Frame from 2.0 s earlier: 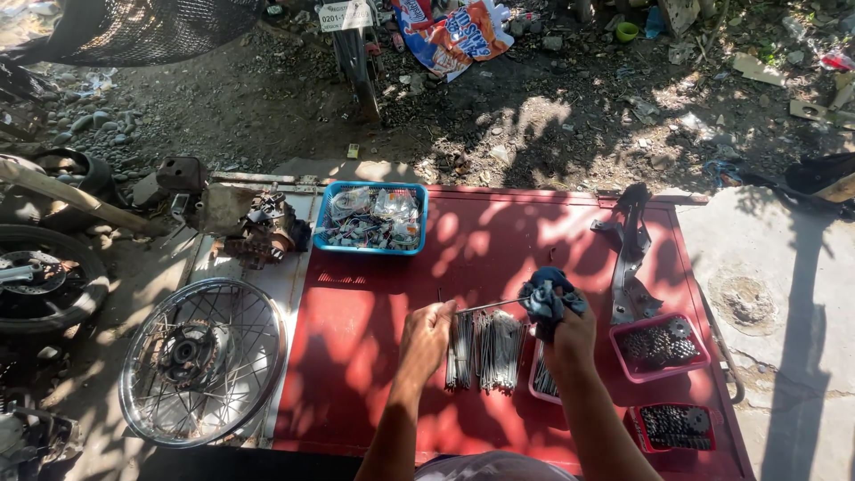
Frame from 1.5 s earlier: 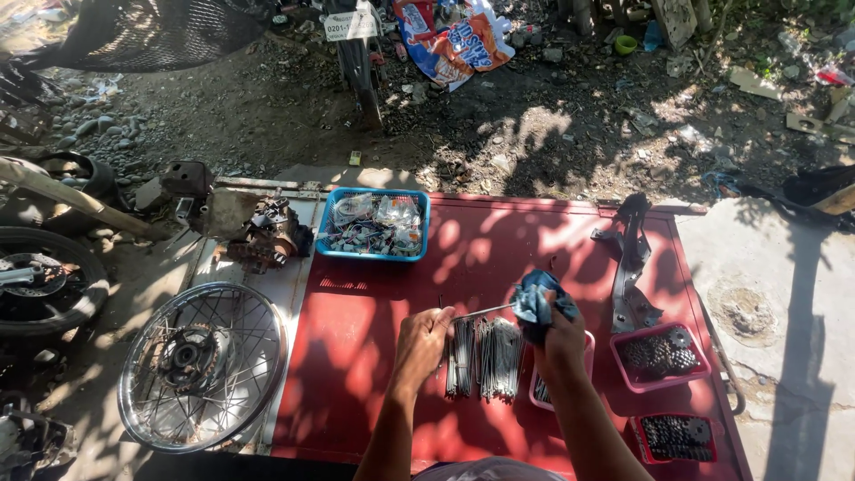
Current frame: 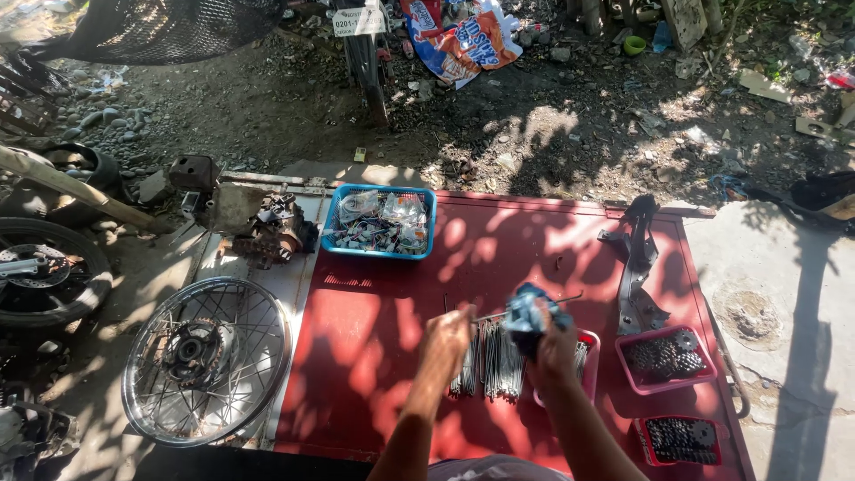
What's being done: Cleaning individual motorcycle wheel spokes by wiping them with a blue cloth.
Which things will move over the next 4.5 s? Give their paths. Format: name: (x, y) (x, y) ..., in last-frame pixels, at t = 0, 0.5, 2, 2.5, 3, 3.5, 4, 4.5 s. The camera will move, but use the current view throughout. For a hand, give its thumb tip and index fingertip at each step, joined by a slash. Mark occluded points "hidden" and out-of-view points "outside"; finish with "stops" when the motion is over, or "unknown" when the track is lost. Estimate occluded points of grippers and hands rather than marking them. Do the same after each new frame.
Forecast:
blue cloth: (532, 315) (548, 315) (510, 326) (530, 319) (532, 328) (555, 325) (539, 334) (556, 326)
thin metal wheel spoke: (521, 310) (570, 304) (538, 304) (538, 304) (548, 312) (505, 319) (531, 316) (558, 326)
left hand: (464, 307)/(470, 338) (478, 310)/(484, 329) (485, 334)/(495, 341) (477, 328)/(484, 338) (483, 332)/(485, 347) (451, 314)/(458, 337) (484, 331)/(487, 356) (500, 338)/(502, 360)
right hand: (542, 310)/(531, 317) (556, 300)/(547, 311) (515, 314)/(511, 316) (534, 301)/(541, 310) (544, 314)/(525, 313) (559, 309)/(561, 326) (542, 318)/(538, 323) (562, 313)/(559, 333)

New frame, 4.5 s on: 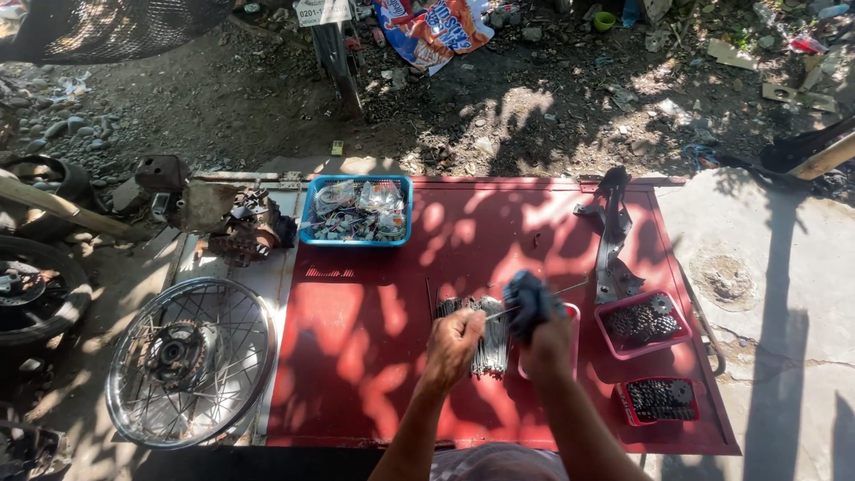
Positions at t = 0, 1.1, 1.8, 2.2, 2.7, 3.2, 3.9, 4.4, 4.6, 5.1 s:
blue cloth: (529, 302) (575, 294) (562, 318) (580, 309) (594, 304) (547, 371) (585, 403) (567, 396) (568, 391) (561, 408)
thin metal wheel spoke: (530, 302) (547, 296) (593, 297) (567, 306) (547, 302) (493, 326) (486, 307) hidden hidden hidden
left hand: (475, 317)/(479, 339) (487, 301)/(489, 330) (537, 308)/(538, 343) (510, 300)/(522, 328) (486, 302)/(494, 310) (446, 296)/(455, 294) (479, 294)/(502, 294) (572, 350)/(579, 345) (572, 389)/(586, 346) (537, 363)/(543, 368)
right hand: (534, 289)/(532, 308) (581, 264)/(572, 287) (575, 285)/(573, 312) (597, 288)/(590, 306) (603, 279)/(602, 302) (535, 376)/(532, 354) (550, 345)/(539, 359) (551, 341)/(547, 353) (549, 347)/(543, 357) (542, 377)/(541, 382)

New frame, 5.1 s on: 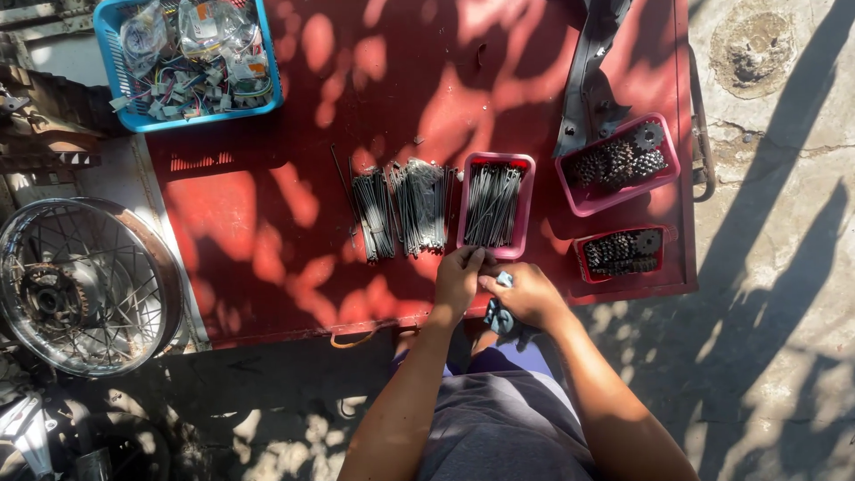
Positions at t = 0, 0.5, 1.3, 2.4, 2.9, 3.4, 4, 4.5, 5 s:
blue cloth: (502, 313) (491, 300) (437, 280) (424, 284) (422, 279) (428, 237) (415, 278) (398, 247) (364, 269)
thin metal wheel spoke: hidden hidden hidden hidden (398, 225) (417, 217) (452, 258) (399, 256) (371, 270)
left hand: (482, 250)/(490, 253) (484, 230)/(488, 224) (411, 249)/(414, 242) (422, 250)/(419, 247) (399, 248)/(398, 245) (392, 256)/(405, 262) (403, 307)/(415, 296) (376, 295)/(392, 288) (336, 330)/(345, 351)
right hand: (483, 280)/(484, 278) (487, 260)/(483, 246) (433, 256)/(432, 240) (415, 251)/(417, 247) (416, 249)/(418, 245) (444, 225)/(434, 223) (428, 264)/(423, 285) (439, 249)/(424, 242) (386, 308)/(378, 306)

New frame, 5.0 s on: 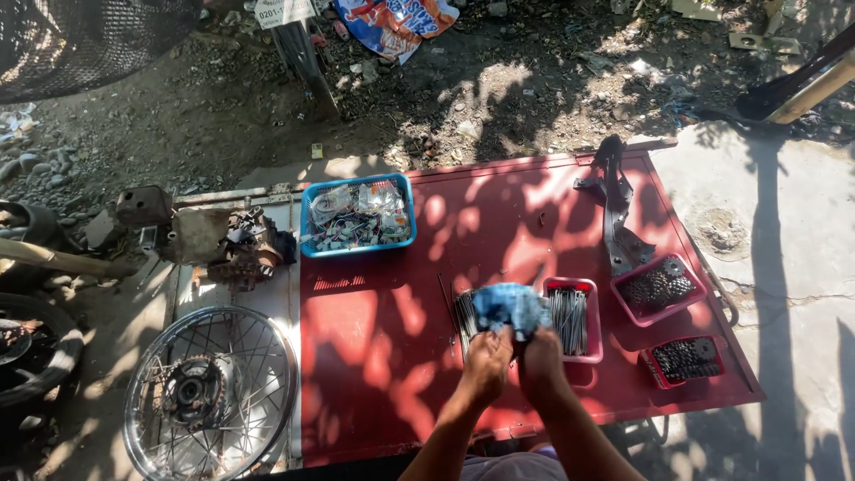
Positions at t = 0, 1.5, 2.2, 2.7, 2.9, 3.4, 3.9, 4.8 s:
blue cloth: (512, 309) (592, 268) (613, 257) (608, 252) (558, 296) (620, 257) (570, 275) (598, 267)
thin metal wheel spoke: (526, 294) (577, 300) (582, 287) (594, 281) (586, 278) (593, 291) (611, 261) (596, 279)
left hand: (511, 333)/(515, 358) (558, 326)/(554, 324) (548, 307)/(550, 310) (567, 302)/(566, 313) (564, 303)/(559, 330) (566, 313)/(568, 321) (545, 299)/(544, 314) (545, 300)/(538, 316)
right hand: (532, 338)/(523, 340) (598, 265)/(592, 266) (611, 241)/(612, 250) (617, 241)/(620, 253) (558, 269)/(560, 283) (619, 243)/(617, 247) (554, 265)/(560, 247) (617, 235)/(611, 246)

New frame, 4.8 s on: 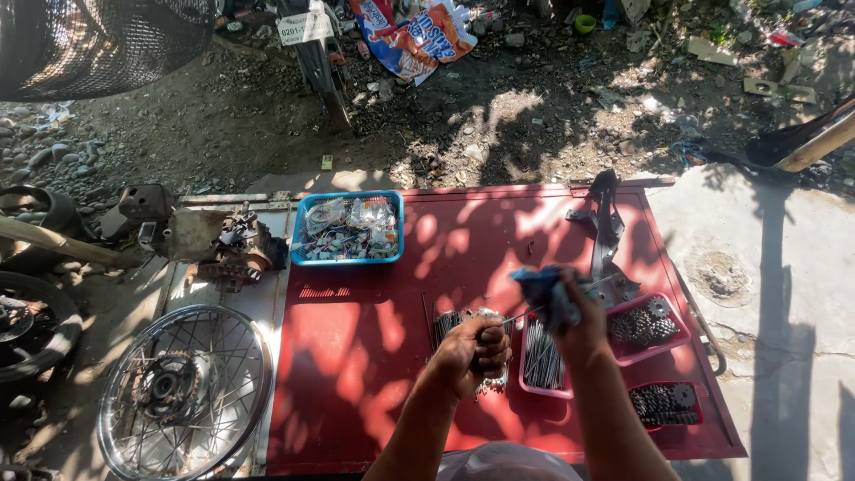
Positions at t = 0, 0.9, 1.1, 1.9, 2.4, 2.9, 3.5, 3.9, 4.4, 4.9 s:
blue cloth: (546, 294) (529, 300) (582, 279) (589, 271) (573, 278) (513, 302) (552, 280) (548, 292) stops
thin metal wheel spoke: (545, 306) (559, 292) (542, 304) (544, 301) (559, 301) (543, 297) (529, 301) (489, 258) (512, 314) (510, 318)
left hand: (496, 321)/(486, 336) (502, 314)/(490, 331) (498, 318)/(480, 337) (494, 315)/(472, 336) (504, 318)/(482, 338) (494, 317)/(479, 331) (489, 316)/(471, 332) (485, 309)/(485, 325) (492, 332)/(499, 333) (488, 340)/(493, 346)
right hand: (568, 264)/(561, 274) (511, 306)/(515, 297) (553, 267)/(555, 267) (563, 260)/(563, 268) (558, 267)/(564, 266) (503, 304)/(505, 314) (528, 286)/(550, 279) (553, 279)/(537, 273) (508, 281)/(520, 291) (521, 277)/(540, 292)

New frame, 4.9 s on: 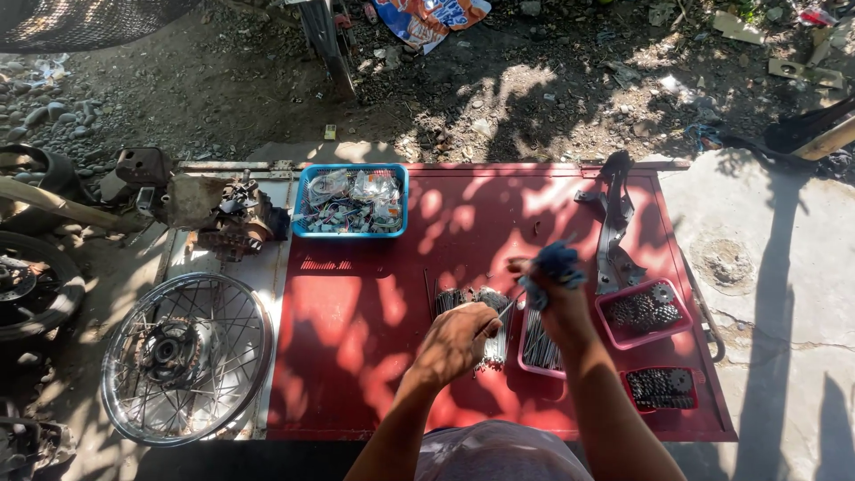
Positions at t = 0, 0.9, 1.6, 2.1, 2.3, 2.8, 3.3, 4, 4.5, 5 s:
blue cloth: (552, 271) (567, 267) (538, 280) (577, 280) (512, 296) (501, 312) (498, 308) (496, 312) (481, 326) (484, 324)
thin metal wheel spoke: (513, 302) (533, 247) (531, 262) (499, 261) (470, 308) (447, 347) (427, 380) (439, 362) (424, 371) hidden
left hand: (490, 323)/(494, 330) (489, 293)/(494, 310) (509, 313)/(505, 317) (486, 301)/(479, 315) (480, 311)/(480, 321) (463, 321)/(466, 328) (487, 328)/(474, 330) (499, 345)/(496, 346) (474, 356)/(483, 351) (467, 344)/(481, 338)
right hand: (526, 261)/(545, 277) (570, 256)/(540, 261) (532, 277)/(520, 278) (560, 275)/(553, 275) (505, 318)/(514, 300) (510, 312)/(501, 307) (505, 321)/(504, 295) (500, 335)/(501, 308) (484, 334)/(482, 313) (488, 328)/(488, 313)

